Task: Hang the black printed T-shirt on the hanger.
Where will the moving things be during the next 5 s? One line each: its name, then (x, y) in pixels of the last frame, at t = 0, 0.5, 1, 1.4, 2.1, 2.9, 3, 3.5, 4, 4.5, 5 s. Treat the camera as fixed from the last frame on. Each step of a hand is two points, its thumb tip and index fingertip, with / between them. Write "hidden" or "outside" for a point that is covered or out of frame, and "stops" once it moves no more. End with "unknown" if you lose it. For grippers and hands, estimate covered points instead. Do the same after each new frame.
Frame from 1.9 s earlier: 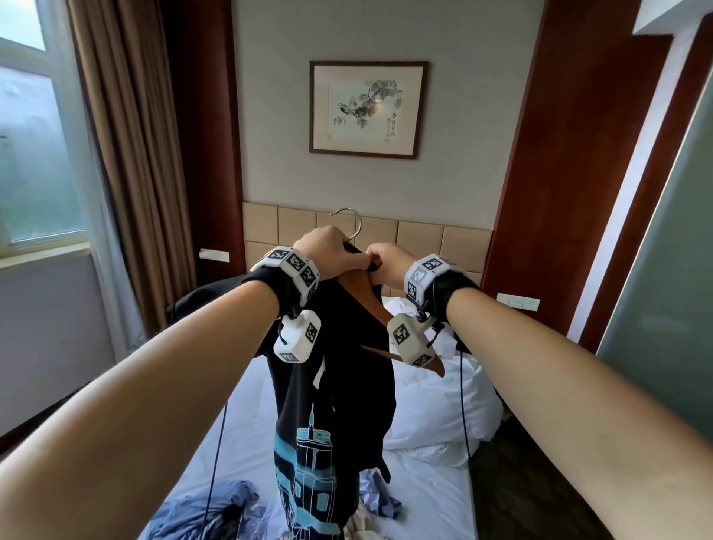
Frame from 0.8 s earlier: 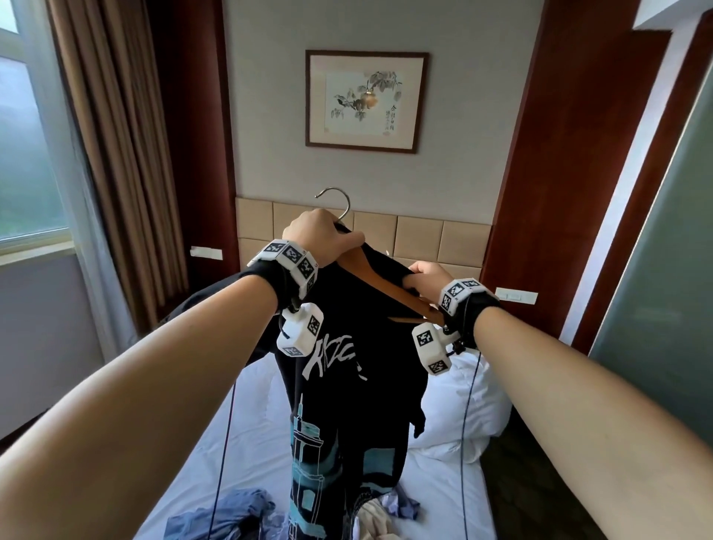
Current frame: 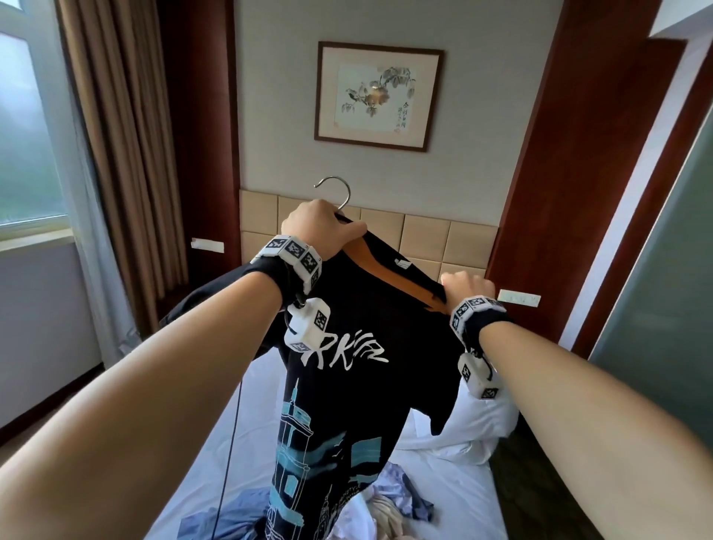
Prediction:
black printed T-shirt: (343, 367) (320, 365) (317, 366) (325, 381) (369, 415) (416, 466) (429, 468) (444, 469) (479, 473) (471, 490) (441, 473)
wooden hanger: (351, 247) (320, 245) (325, 251) (326, 252) (391, 250) (493, 271) (501, 272) (528, 270) (502, 273) (458, 280) (440, 264)
left hand: (360, 226)/(340, 237) (328, 224)/(308, 235) (340, 228)/(320, 243) (343, 229)/(319, 249) (344, 239)/(335, 267) (338, 276)/(335, 291) (347, 278)/(344, 295) (345, 278)/(333, 297) (478, 278)/(456, 291) (468, 268)/(439, 288) (449, 250)/(416, 273)
right hand: (442, 292)/(450, 291) (416, 292)/(421, 291) (387, 270)/(399, 288) (351, 258)/(354, 270) (406, 280)/(415, 284) (506, 298)/(513, 315) (515, 298)/(521, 318) (539, 296)/(549, 318) (509, 309)/(534, 324) (536, 305)/(534, 335) (584, 317)/(565, 349)

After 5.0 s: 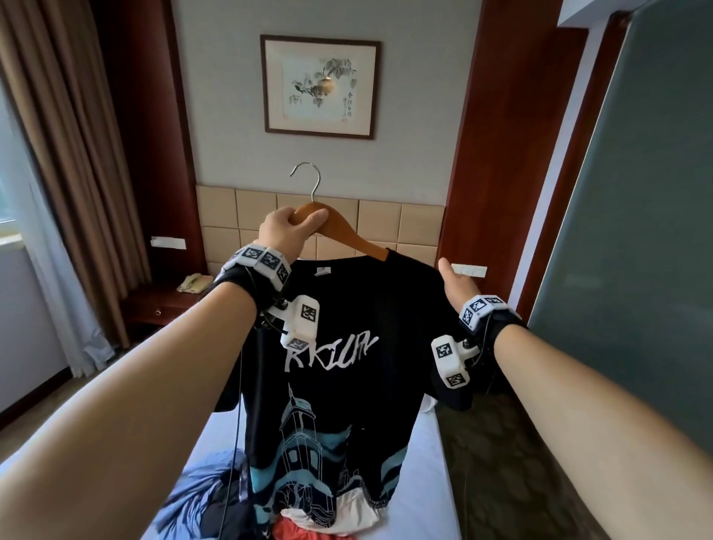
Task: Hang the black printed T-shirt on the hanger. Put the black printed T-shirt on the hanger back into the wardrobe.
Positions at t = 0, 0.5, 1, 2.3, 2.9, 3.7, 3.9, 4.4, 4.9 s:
black printed T-shirt: (334, 379) (333, 377) (321, 372) (422, 511) outside hidden hidden hidden hidden
wooden hanger: (321, 222) (330, 227) (328, 224) (496, 345) outside hidden hidden hidden hidden
left hand: (323, 209)/(306, 231) (333, 215)/(315, 234) (328, 213)/(316, 229) (462, 369)/(450, 350) outside unknown
right hand: (439, 256)/(438, 286) (430, 251)/(418, 274) (360, 259)/(369, 257) (536, 396)/(545, 401) unknown

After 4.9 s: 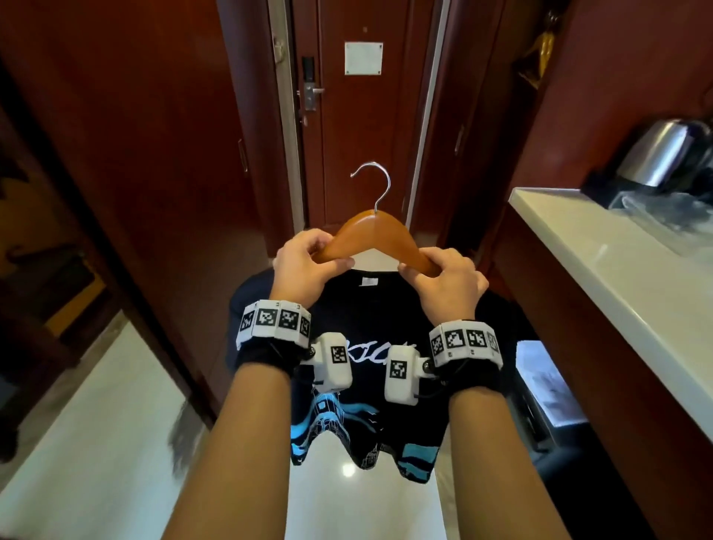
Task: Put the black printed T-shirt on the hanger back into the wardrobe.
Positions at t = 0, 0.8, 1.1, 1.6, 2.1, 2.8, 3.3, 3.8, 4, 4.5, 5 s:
black printed T-shirt: (368, 362) (398, 244) (406, 221) (440, 188) (491, 183) (555, 203) (588, 209) (599, 201) (594, 195) (575, 174) (570, 162)
wooden hanger: (374, 234) (405, 124) (417, 110) (455, 81) (504, 69) (572, 77) (601, 82) (603, 76) (599, 72) (597, 52) (600, 35)
left hand: (355, 261)/(340, 252) (391, 134)/(386, 131) (405, 117)/(400, 114) (445, 88)/(439, 88) (490, 79)/(484, 83) (565, 59)/(558, 71) (583, 64)/(591, 64) (578, 71)/(575, 76) (579, 70)/(575, 73) (583, 54)/(583, 58) (585, 19)/(587, 12)
right hand: (405, 258)/(411, 253) (420, 138)/(424, 138) (431, 127)/(431, 126) (465, 97)/(467, 94) (508, 82)/(514, 81) (573, 89)/(580, 84) (604, 95)/(610, 91) (607, 87)/(614, 83) (602, 83)/(611, 78) (592, 61)/(606, 63) (597, 41)/(612, 42)

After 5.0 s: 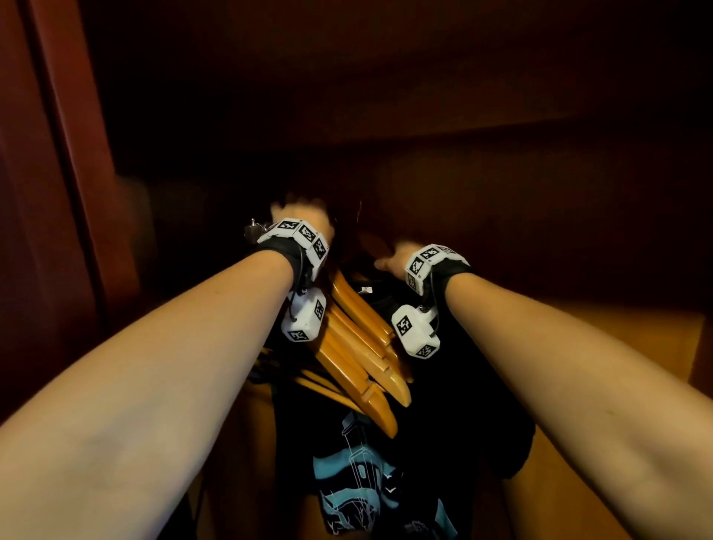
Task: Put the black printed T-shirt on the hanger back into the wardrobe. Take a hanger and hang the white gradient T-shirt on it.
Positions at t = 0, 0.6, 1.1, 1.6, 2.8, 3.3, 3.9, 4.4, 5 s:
black printed T-shirt: (401, 429) (389, 442) (368, 446) (366, 443) (374, 456) stops
wooden hanger: (368, 247) (343, 259) hidden hidden hidden hidden hidden hidden hidden
wooden hanger: hidden hidden hidden hidden (365, 238) (437, 240) (635, 364) outside hidden
left hand: (327, 224)/(312, 211) (319, 253)/(311, 242) (320, 249)/(311, 241) (322, 255)/(317, 235) (342, 226)/(328, 233) (422, 232)/(399, 215) (631, 288)/(582, 303) outside unknown
right hand: (379, 260)/(395, 255) (349, 266)/(365, 262) (356, 268)/(364, 261) (344, 267)/(361, 278) (381, 237)/(409, 247) (463, 248)/(490, 274) outside outside unknown

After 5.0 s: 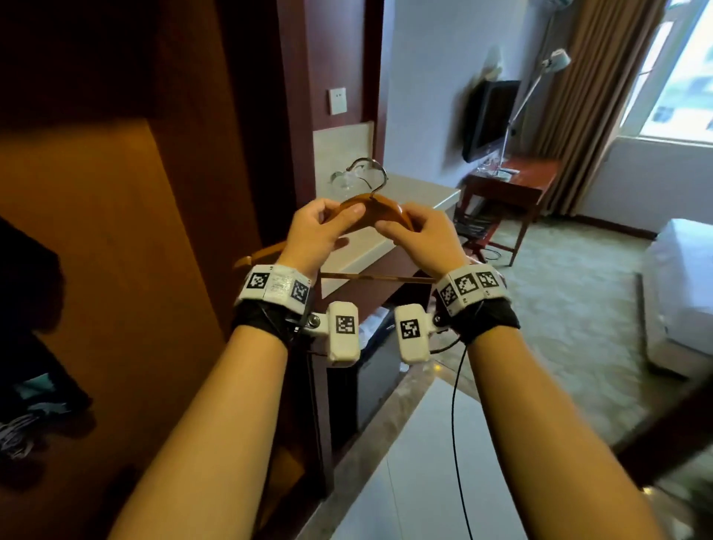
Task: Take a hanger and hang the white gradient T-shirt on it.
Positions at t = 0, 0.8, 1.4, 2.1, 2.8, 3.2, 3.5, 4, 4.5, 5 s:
wooden hanger: (370, 225) (599, 202) (624, 181) (670, 165) outside outside outside outside outside outside
left hand: (361, 208)/(351, 214) (589, 186)/(584, 190) (622, 170)/(614, 176) (668, 157)/(662, 162) outside outside outside outside outside outside
right hand: (375, 222)/(381, 227) (606, 194)/(610, 203) (630, 176)/(632, 185) (676, 162)/(678, 163) outside outside outside outside outside outside

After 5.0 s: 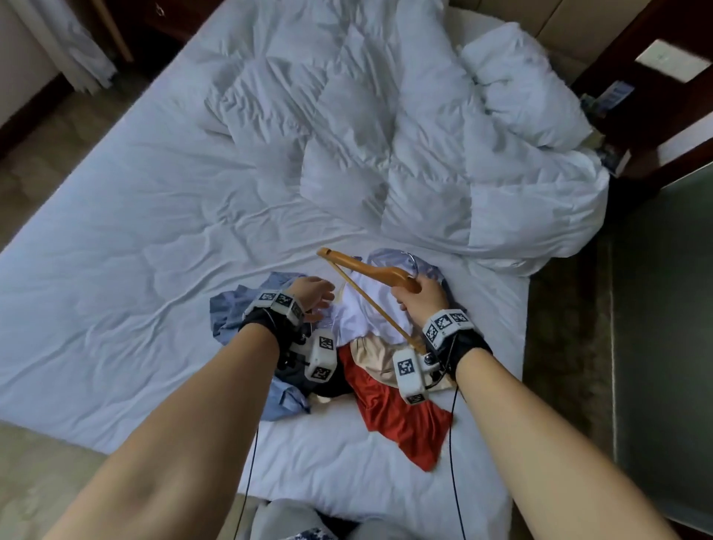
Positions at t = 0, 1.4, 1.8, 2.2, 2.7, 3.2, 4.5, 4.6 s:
wooden hanger: (392, 282) (416, 309) (420, 297) (457, 262) (567, 186) (656, 83) (687, 157) (697, 162)
white gradient T-shirt: (373, 298) (396, 285) (411, 287) (421, 295) (460, 282) (482, 265) (464, 311) (466, 315)
left hand: (332, 287)/(334, 293) (383, 318)/(386, 326) (404, 299)/(400, 308) (437, 245)/(419, 269) (511, 216)/(475, 184) (585, 195)/(541, 103) (463, 150)/(493, 131) (478, 147)/(500, 126)
right hand: (397, 292)/(398, 298) (419, 327)/(418, 321) (409, 321)/(421, 305) (453, 279)/(457, 273) (553, 211)/(559, 201) (628, 116)/(631, 108) (666, 195)/(666, 163) (665, 201)/(668, 170)

